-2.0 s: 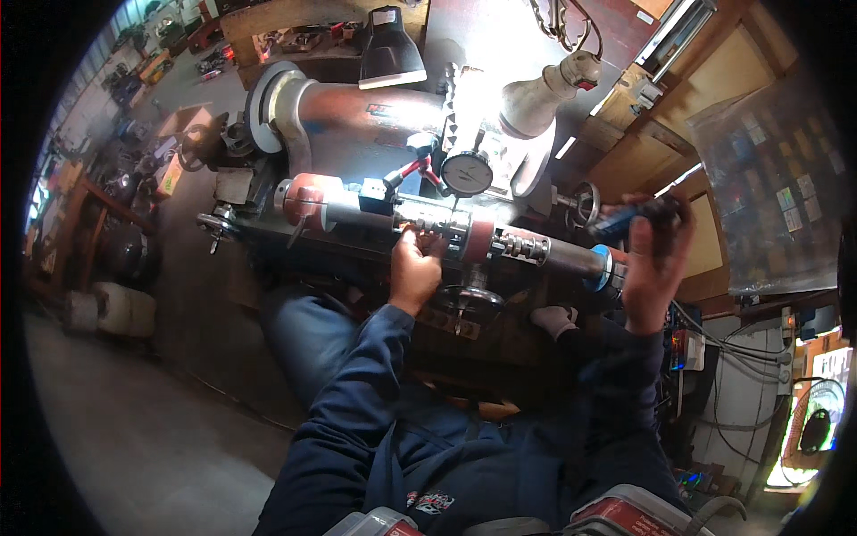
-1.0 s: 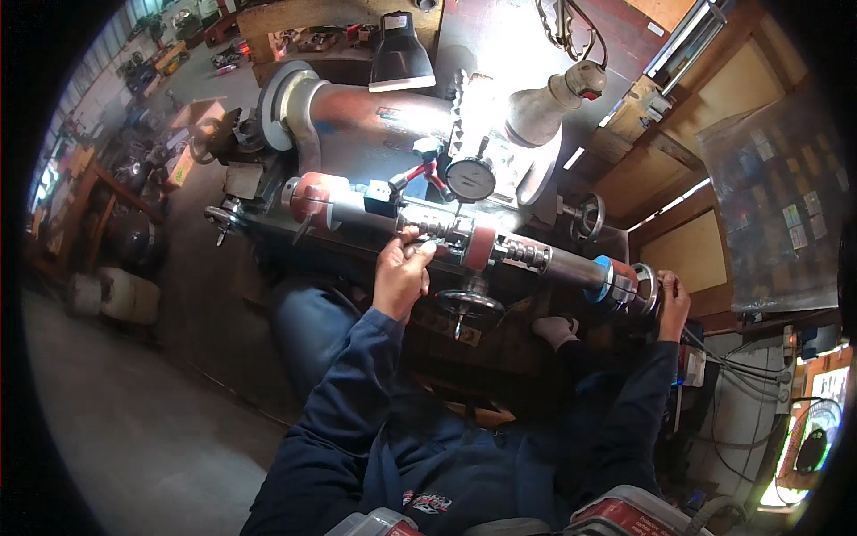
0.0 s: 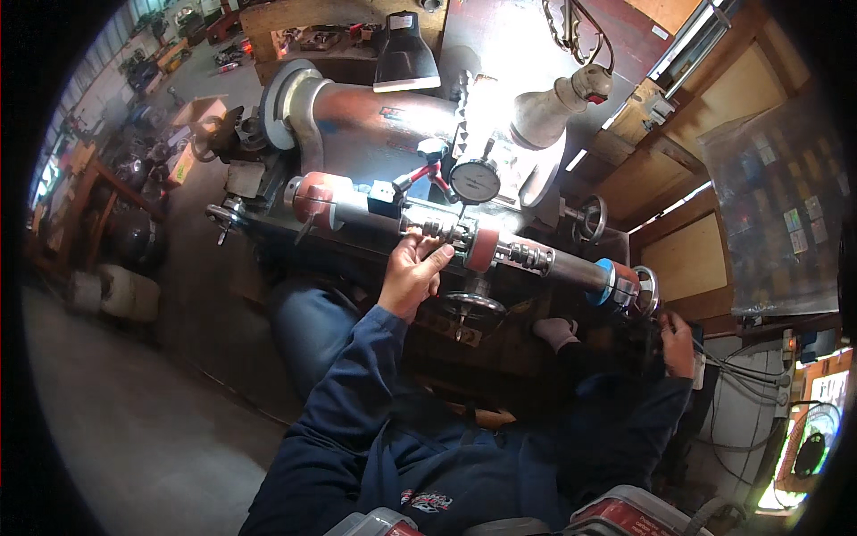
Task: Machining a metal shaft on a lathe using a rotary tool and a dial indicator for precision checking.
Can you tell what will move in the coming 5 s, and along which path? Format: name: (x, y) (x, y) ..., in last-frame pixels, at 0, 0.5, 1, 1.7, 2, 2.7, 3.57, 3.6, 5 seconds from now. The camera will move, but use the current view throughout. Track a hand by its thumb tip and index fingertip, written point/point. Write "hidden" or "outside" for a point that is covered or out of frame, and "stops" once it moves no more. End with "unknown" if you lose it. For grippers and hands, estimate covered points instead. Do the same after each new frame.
blue and black rotary tool: (652, 343) (643, 232) (545, 227) (546, 228) (581, 217) hidden hidden hidden (650, 448)
left hand: (448, 245)/(438, 237) (457, 255)/(449, 235) (457, 255)/(451, 221) (459, 252)/(456, 225) (458, 253)/(455, 240) (457, 250)/(456, 273) (440, 238)/(445, 258) (439, 238)/(444, 258) (320, 273)/(296, 253)
right hand: (664, 313)/(664, 311) (642, 240)/(665, 207) (538, 229)/(549, 197) (537, 234)/(553, 199) (568, 224)/(594, 191) (678, 300)/(676, 294) (639, 292)/(636, 289) (639, 296)/(635, 292) (645, 455)/(651, 453)

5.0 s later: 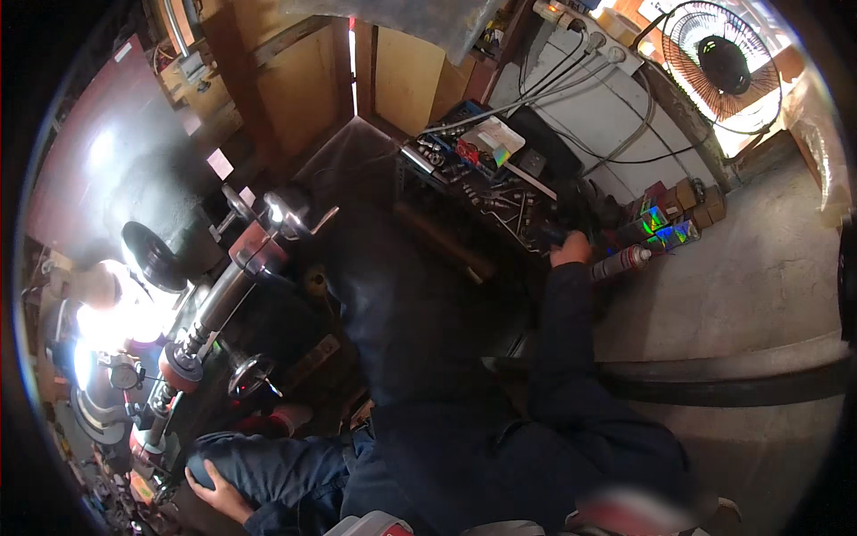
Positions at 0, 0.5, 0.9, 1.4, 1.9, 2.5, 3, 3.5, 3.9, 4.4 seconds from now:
chrome lathe spindle handwheel: (287, 216) (287, 216) (287, 216) (287, 216) (287, 216) (287, 216) (287, 216) (324, 186) (311, 193) (327, 181)
thin metal hex key: hidden (520, 211) hidden hidden hidden (237, 151) (307, 120) (322, 123) (333, 126) (263, 207)
left hand: (198, 465)/(186, 469) (209, 473)/(203, 482) (228, 459)/(204, 464) (154, 487)/(153, 479) (138, 456)/(122, 434) (142, 446)/(135, 444) (139, 456)/(132, 441) (179, 487)/(176, 484) (167, 471)/(166, 471) (161, 478)/(160, 478)
right hand: (554, 245)/(558, 237) (525, 215)/(530, 219) (523, 211)/(535, 221) (548, 200)/(554, 197) (553, 202)/(560, 194) (243, 171)/(245, 178) (309, 114)/(299, 110) (360, 176)/(359, 176) (328, 142)/(324, 153) (344, 192)/(344, 189)

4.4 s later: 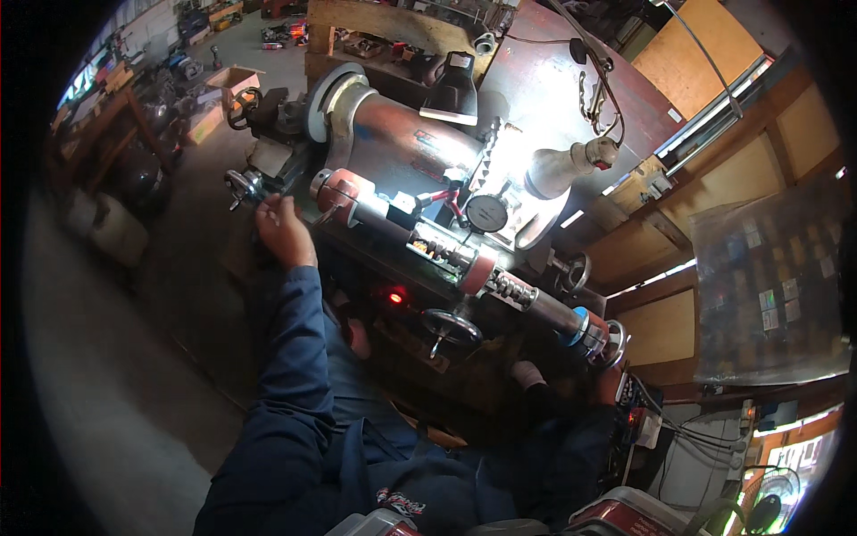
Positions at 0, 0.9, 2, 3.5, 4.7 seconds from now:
thin metal hex key: (610, 321) (460, 273) (494, 257) (498, 262) hidden
left hand: (284, 199)/(280, 196) (485, 286)/(488, 277) (502, 262)/(496, 257) (508, 263)/(501, 256) (509, 262)/(512, 257)
right hand: (600, 354)/(597, 350) (629, 318)/(635, 315) (580, 353)/(586, 355) (613, 346)/(630, 335) (608, 347)/(629, 334)

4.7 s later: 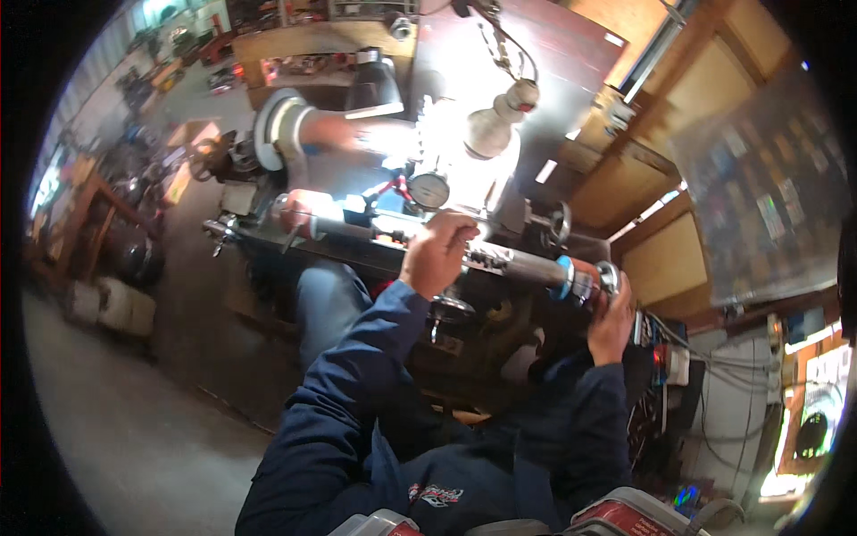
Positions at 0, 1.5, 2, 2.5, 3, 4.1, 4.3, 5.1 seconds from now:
thin metal hex key: hidden (412, 227) (413, 233) (415, 237) (423, 237) (381, 217) (397, 217) (427, 227)
left hand: (471, 231)/(472, 226) (421, 224)/(415, 223) (424, 232)/(421, 228) (428, 233)/(422, 225) (431, 233)/(428, 229) (412, 221)/(397, 222) (419, 224)/(403, 225) (424, 236)/(428, 225)
right hand: (605, 291)/(623, 273) (622, 288)/(626, 273) (622, 291)/(627, 276) (623, 293)/(628, 277) (663, 239)/(673, 229) (617, 297)/(621, 289) (613, 305)/(616, 293) (611, 307)/(616, 295)

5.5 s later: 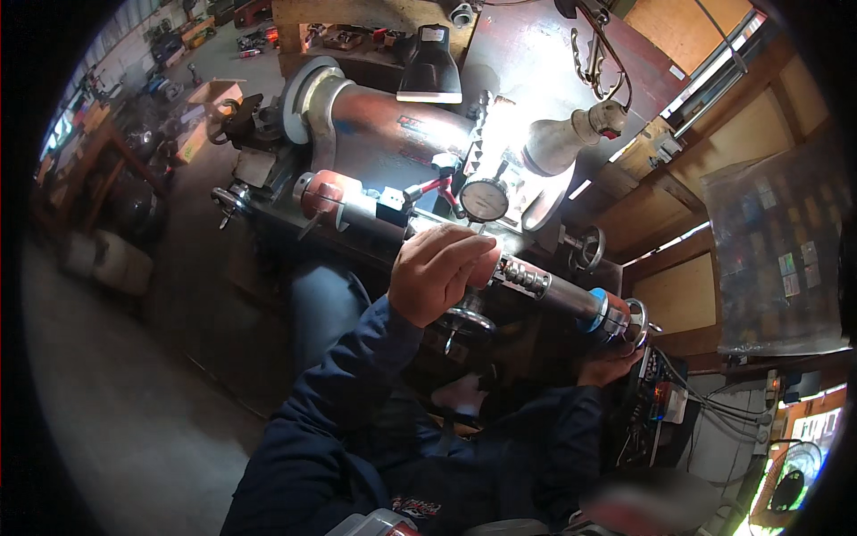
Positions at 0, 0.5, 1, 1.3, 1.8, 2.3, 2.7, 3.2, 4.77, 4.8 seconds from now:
thin metal hex key: (471, 238) (471, 237) (471, 237) (433, 213) (439, 206) (442, 196) (445, 193) (485, 227) (403, 193) (403, 193)
left hand: (482, 255)/(493, 239) (484, 242)/(487, 224) (476, 243)/(471, 230) (439, 229)/(433, 214) (431, 211)/(435, 197) (441, 200)/(447, 197) (453, 203)/(457, 201) (490, 234)/(484, 231) (392, 194)/(401, 183) (393, 194)/(401, 184)
right hand: (635, 345)/(636, 330) (637, 347)/(636, 335) (659, 320)/(658, 315) (654, 308)/(648, 308) (630, 312)/(621, 313) (646, 314)/(642, 312) (637, 320)/(643, 316) (636, 321)/(643, 319) (651, 335)/(647, 336) (654, 330)/(649, 331)

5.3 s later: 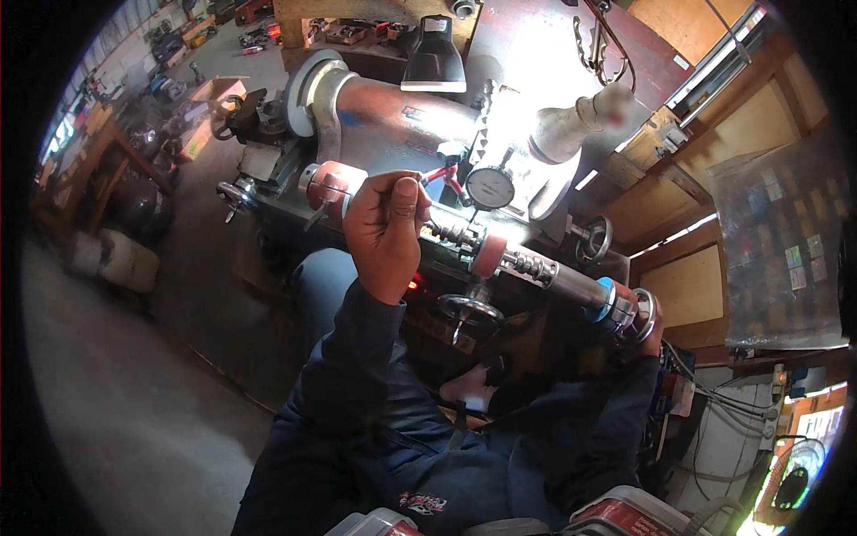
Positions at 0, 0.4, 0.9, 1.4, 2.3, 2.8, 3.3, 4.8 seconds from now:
thin metal hex key: (419, 184) (416, 183) (418, 183) (422, 184) (452, 206) (464, 207) (490, 222) (421, 198)
left hand: (411, 183)/(416, 181) (408, 182)/(415, 183) (407, 183)/(416, 183) (412, 183)/(420, 183) (441, 189)/(448, 191) (463, 202)/(457, 205) (487, 225)/(485, 219) (425, 203)/(422, 195)
right hand: (638, 294)/(633, 291) (627, 320)/(624, 315) (662, 318)/(654, 320) (654, 293)/(644, 294) (649, 320)/(659, 300) (646, 321)/(659, 303) (646, 321)/(659, 303) (629, 331)/(627, 324)

